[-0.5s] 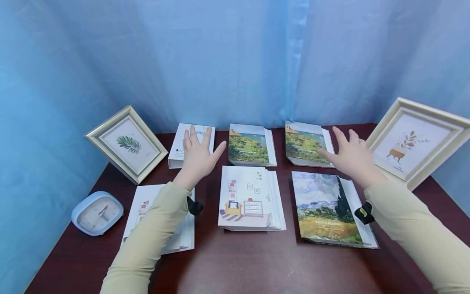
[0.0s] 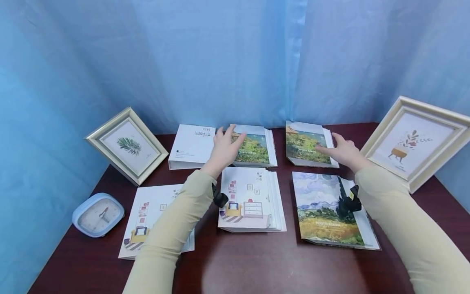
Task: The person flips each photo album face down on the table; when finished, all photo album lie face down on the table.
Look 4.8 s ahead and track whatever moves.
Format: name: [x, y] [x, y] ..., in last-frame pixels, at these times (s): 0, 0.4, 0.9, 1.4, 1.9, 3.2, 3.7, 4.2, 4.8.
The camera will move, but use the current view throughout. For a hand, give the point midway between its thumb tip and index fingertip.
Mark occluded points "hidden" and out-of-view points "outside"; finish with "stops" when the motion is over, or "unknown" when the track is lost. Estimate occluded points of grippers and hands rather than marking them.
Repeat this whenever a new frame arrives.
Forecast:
green landscape photo album: [309, 145] [309, 145] [309, 145] [308, 144] [298, 147] [292, 145] [288, 141] [292, 139] [304, 136]
left hand: [243, 129] [263, 128] [275, 133] [283, 140] [288, 147] [282, 139] [281, 133] [290, 129] [304, 129]
right hand: [327, 139] [324, 145] [319, 149] [315, 150] unknown

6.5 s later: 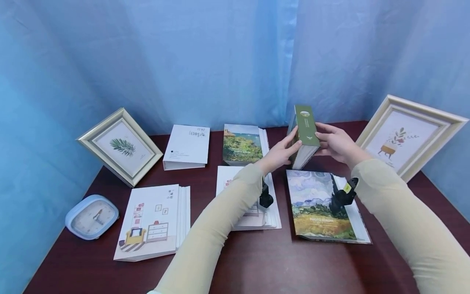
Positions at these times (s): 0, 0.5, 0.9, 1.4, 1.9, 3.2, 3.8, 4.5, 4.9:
left hand: [302, 134] [306, 141] [310, 149] [309, 155] [306, 154] [275, 137] [244, 137] [232, 145] [232, 146]
right hand: [317, 127] [322, 133] [326, 136] [325, 141] [328, 143] [306, 130] [282, 132] [265, 141] [258, 146]

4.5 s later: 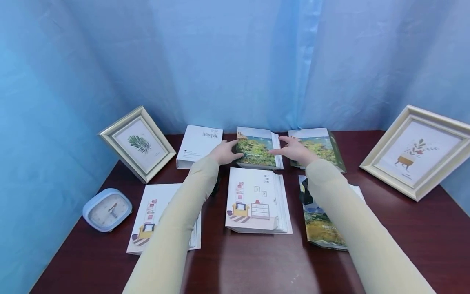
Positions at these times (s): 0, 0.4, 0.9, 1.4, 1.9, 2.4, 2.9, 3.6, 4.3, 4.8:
green landscape photo album: [258, 148] [259, 148] [258, 148] [258, 148] [258, 147] [257, 146] [250, 143] [246, 141] [253, 137] [258, 136]
left hand: [245, 147] [245, 148] [245, 149] [248, 150] [247, 147] [246, 143] [240, 138] [240, 133] [252, 129] [257, 130]
right hand: [278, 145] [271, 150] [270, 154] [271, 156] [270, 155] [269, 153] [261, 152] [255, 149] [263, 131] [267, 128]

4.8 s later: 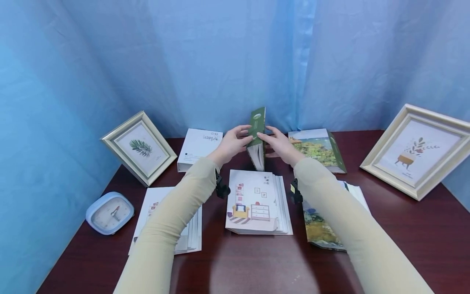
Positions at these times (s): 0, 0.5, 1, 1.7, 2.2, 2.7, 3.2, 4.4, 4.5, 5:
green landscape photo album: [257, 138] [262, 139] [267, 140] [262, 143] [260, 146] stops
left hand: [256, 131] [261, 137] [264, 137] [267, 147] [271, 154] [271, 156] [272, 157] [262, 155] [258, 153] [234, 149]
right hand: [266, 130] [272, 132] [277, 132] [280, 142] [283, 148] [282, 151] [282, 151] [279, 147] [277, 146] [266, 144]

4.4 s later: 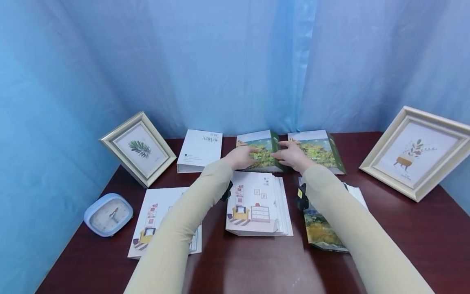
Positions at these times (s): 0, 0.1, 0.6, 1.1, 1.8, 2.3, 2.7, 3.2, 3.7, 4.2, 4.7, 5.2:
white photo album with black lettering: [201, 151] [201, 151] [201, 151] [201, 151] [201, 151] [202, 151] [206, 152] [208, 153] stops
left hand: [262, 156] [258, 155] [234, 150] [209, 149] [194, 155] [196, 157] [200, 161] [197, 157] [198, 156] [197, 156] [196, 155] [194, 152]
right hand: [279, 148] [277, 147] [266, 145] [250, 147] [230, 155] [230, 157] [229, 157] [232, 158] stops

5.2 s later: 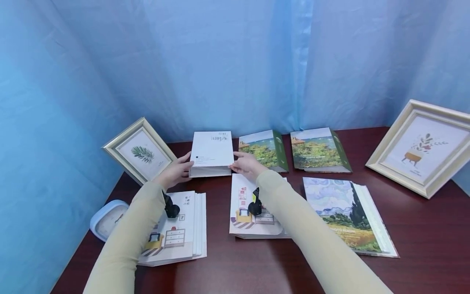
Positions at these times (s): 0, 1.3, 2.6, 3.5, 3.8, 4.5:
white photo album with black lettering: [211, 153] [208, 148] [223, 144] [238, 145] [238, 145] [218, 150]
left hand: [197, 155] [200, 143] [219, 143] [235, 152] [235, 153] [221, 158]
right hand: [237, 158] [226, 153] [233, 139] [241, 143] [241, 146] [225, 157]

